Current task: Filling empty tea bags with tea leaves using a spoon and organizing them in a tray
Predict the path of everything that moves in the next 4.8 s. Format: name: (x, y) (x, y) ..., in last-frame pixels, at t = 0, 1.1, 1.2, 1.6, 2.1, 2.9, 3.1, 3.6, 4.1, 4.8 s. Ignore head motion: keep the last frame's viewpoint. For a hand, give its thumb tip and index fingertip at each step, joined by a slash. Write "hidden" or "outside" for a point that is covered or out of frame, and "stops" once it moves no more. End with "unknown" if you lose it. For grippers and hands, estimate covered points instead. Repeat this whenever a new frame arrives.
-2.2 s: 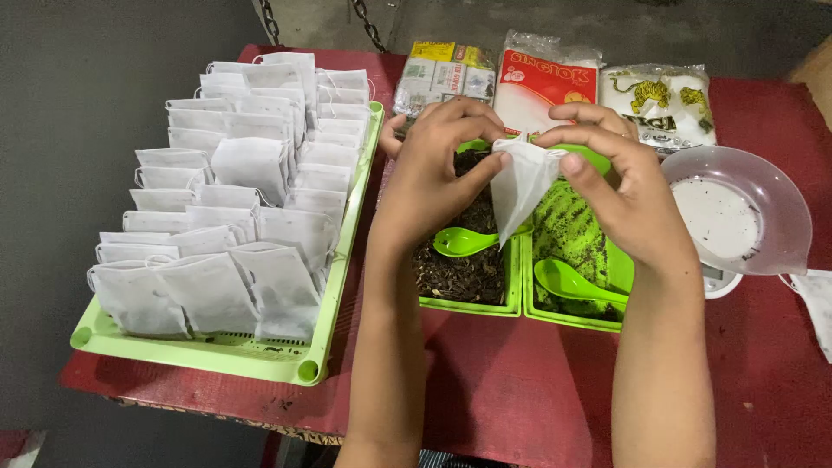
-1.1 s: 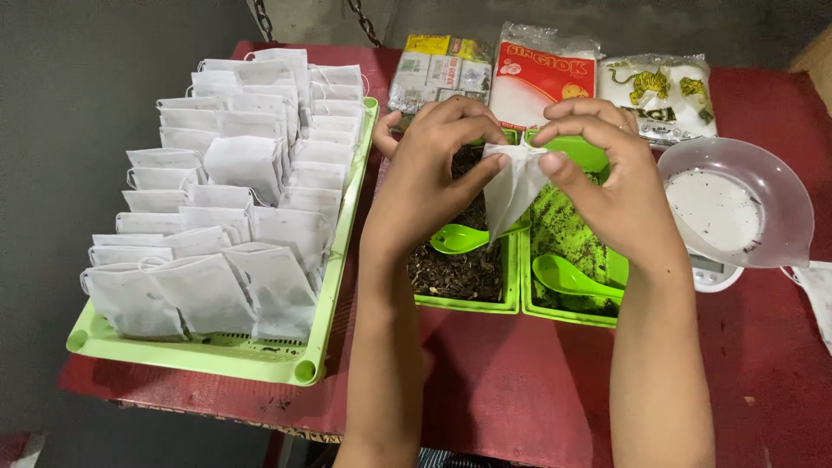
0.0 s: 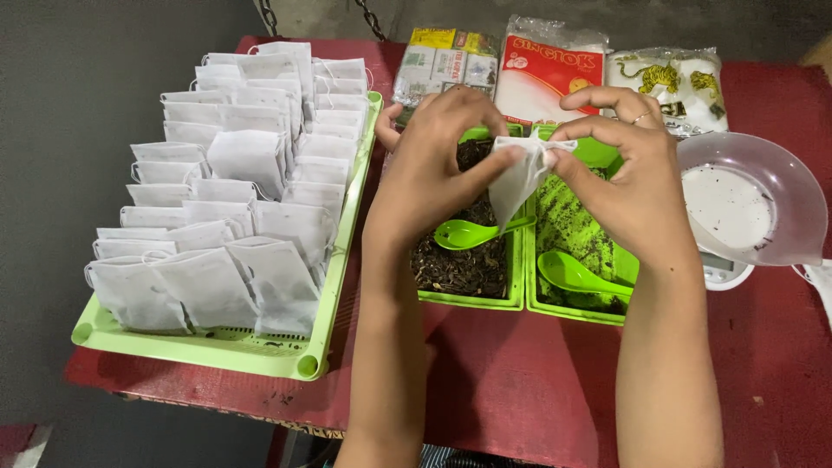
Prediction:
white drawstring tea bag: (519, 175) (461, 145) (458, 144) (463, 149) (460, 149) (463, 152) (465, 156) (468, 161) (459, 163) (459, 159)
green plastic spoon: (477, 233) (477, 233) (477, 233) (463, 212) (473, 185) (475, 201) (471, 194) (472, 203) (479, 229) (480, 231)
left hand: (519, 153)/(501, 142) (427, 188)/(424, 173) (432, 191)/(424, 168) (434, 193)/(430, 167) (429, 193)/(424, 171) (419, 190)/(424, 177) (421, 194)/(427, 181) (431, 200)/(429, 183) (418, 200)/(423, 182) (422, 198)/(422, 185)
right hand: (546, 151)/(552, 140) (523, 204)/(542, 207) (522, 223)/(543, 223) (499, 201)/(505, 198) (514, 184)/(527, 193) (505, 201)/(509, 202) (518, 187)/(518, 187) (513, 207)/(512, 212) (517, 200)/(523, 202) (504, 211)/(508, 209)

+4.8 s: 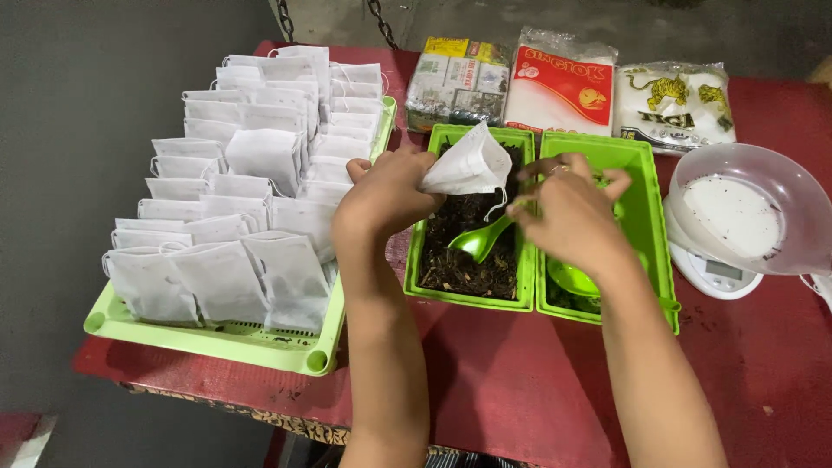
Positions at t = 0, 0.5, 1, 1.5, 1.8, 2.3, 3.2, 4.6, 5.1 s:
white drawstring tea bag: (471, 164) (455, 166) (466, 173) (472, 152) (470, 142) (465, 116) (543, 130) (558, 117) (582, 104)
green plastic spoon: (490, 234) (539, 205) (579, 145) (546, 111) (563, 85) (493, 213) (493, 228) stops
left hand: (434, 200)/(434, 188) (406, 197)/(417, 198) (414, 203)/(430, 205) (480, 197)/(463, 189) (474, 186)/(463, 167) (455, 162)/(440, 137) (537, 180)/(513, 184) (529, 190)/(534, 148) (520, 161)/(510, 165)
right hand: (514, 215)/(518, 214) (583, 173)/(591, 194) (665, 126)/(658, 128) (606, 137)/(605, 120) (646, 127)/(643, 98) (515, 203)/(515, 200) (521, 174)/(534, 149) (553, 171)/(583, 175) (547, 172)/(557, 162)

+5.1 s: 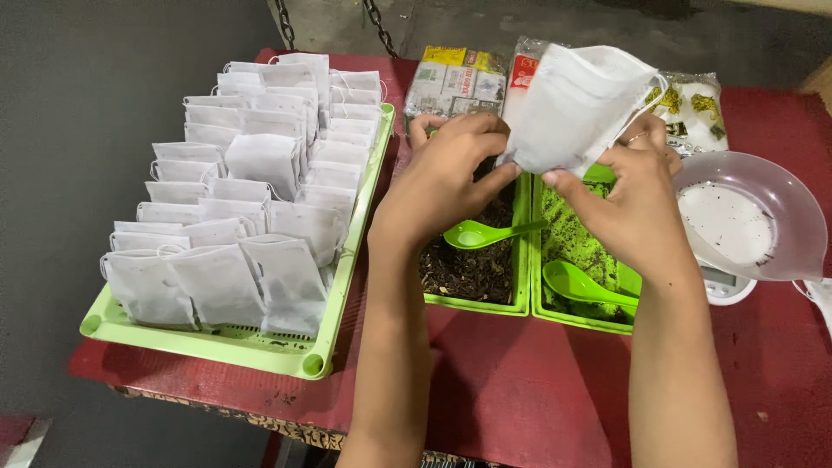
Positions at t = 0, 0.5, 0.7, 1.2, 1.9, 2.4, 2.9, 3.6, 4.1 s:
white drawstring tea bag: (577, 112) (549, 142) (547, 152) (558, 143) (550, 142) (551, 152) (539, 198) (540, 169) (543, 172)
left hand: (517, 167)/(507, 171) (522, 168)/(518, 159) (523, 173)/(515, 173) (531, 195)/(516, 186) (523, 163)/(500, 162) (532, 188)/(522, 171) (514, 189)/(517, 190) (531, 185)/(524, 183) (525, 204)/(509, 201)
right hand: (544, 178)/(554, 169) (539, 188)/(537, 157) (544, 172)/(543, 156) (562, 154)/(560, 145) (560, 151)/(558, 147) (552, 169)/(563, 132) (544, 190)/(532, 172) (533, 181)/(528, 157) (543, 189)/(561, 118)

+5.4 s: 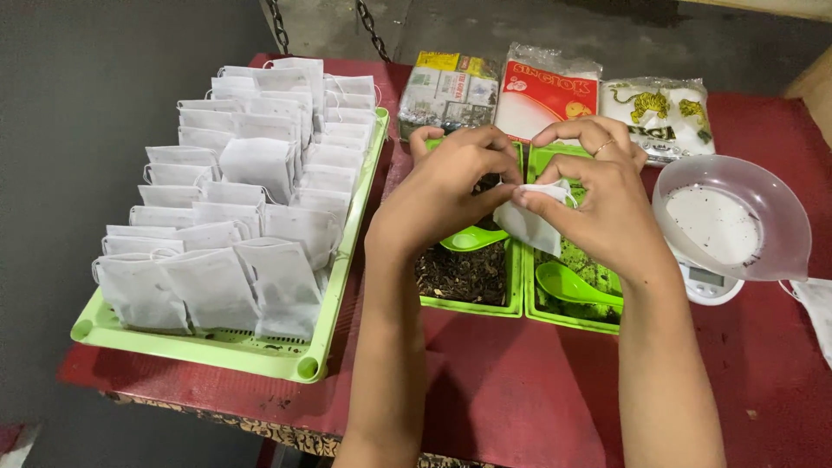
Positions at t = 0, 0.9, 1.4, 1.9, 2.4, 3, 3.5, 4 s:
white drawstring tea bag: (533, 216) (516, 196) (516, 193) (507, 194) (517, 181) (521, 204) (490, 177) (469, 169)
left hand: (517, 189)/(514, 199) (502, 171)/(497, 162) (507, 185)/(496, 158) (506, 172)/(495, 166) (540, 250)/(531, 162) (512, 266)/(515, 235) (456, 207)/(450, 199) (446, 205)/(437, 182)
right hand: (517, 197)/(539, 200) (547, 165)/(536, 161) (535, 177)/(541, 167) (529, 185)/(545, 179) (542, 177)/(552, 174) (552, 194)/(548, 184) (537, 177)/(537, 165) (529, 219)/(549, 217)

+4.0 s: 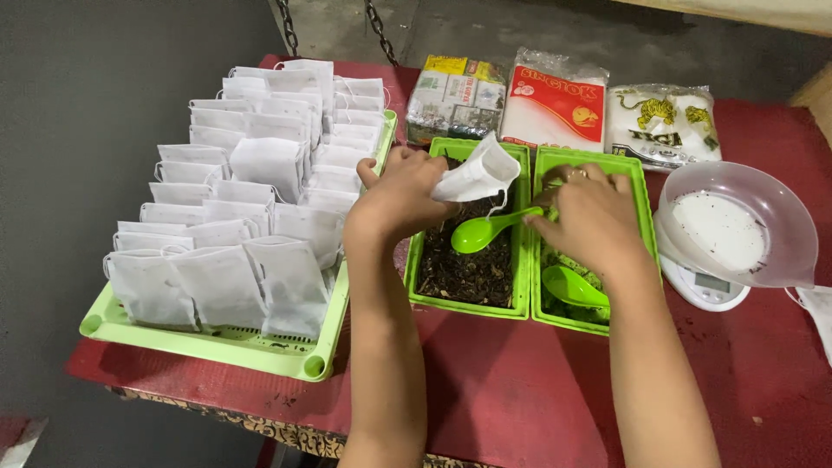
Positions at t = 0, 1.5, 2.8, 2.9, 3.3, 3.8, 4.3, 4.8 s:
white drawstring tea bag: (477, 173) (462, 178) (475, 171) (465, 171) (461, 172) (464, 170) (450, 174) (468, 189)
green plastic spoon: (491, 226) (547, 211) (597, 126) (605, 132) (489, 227) (491, 238) (545, 210) (568, 156)
left hand: (454, 207)/(445, 185) (431, 206)/(427, 197) (462, 205)/(457, 209) (449, 206)/(446, 208) (442, 206)/(446, 209) (464, 207)/(452, 206) (423, 211)/(429, 212) (448, 214)/(458, 219)
right hand: (536, 223)/(556, 221) (596, 185)/(585, 182) (678, 128)/(666, 123) (674, 133)/(668, 128) (500, 221)/(505, 213) (510, 223)/(509, 223) (590, 182)/(585, 186) (627, 144)/(617, 145)

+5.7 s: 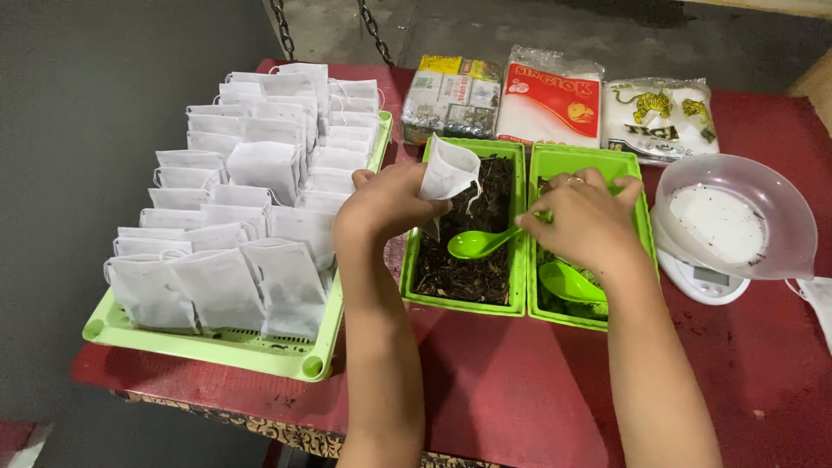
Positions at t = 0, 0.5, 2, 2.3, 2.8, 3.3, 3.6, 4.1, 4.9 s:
white drawstring tea bag: (449, 173) (495, 166) (529, 164) (535, 153) (552, 115) (548, 127) (552, 133) (554, 167) (545, 161)
left hand: (450, 208)/(439, 201) (498, 204)/(480, 186) (521, 215)/(519, 163) (518, 209)/(520, 148) (517, 192)/(499, 174) (534, 199)/(491, 196) (527, 186)/(500, 177) (525, 195)/(527, 163) (522, 216)/(519, 167)
right hand: (527, 223)/(533, 222) (510, 187)/(522, 181) (581, 142)/(586, 145) (588, 130)/(599, 130) (545, 179)/(551, 165) (539, 189)/(547, 186) (534, 190)/(541, 196) (549, 193)/(553, 138) (541, 182)/(552, 183)

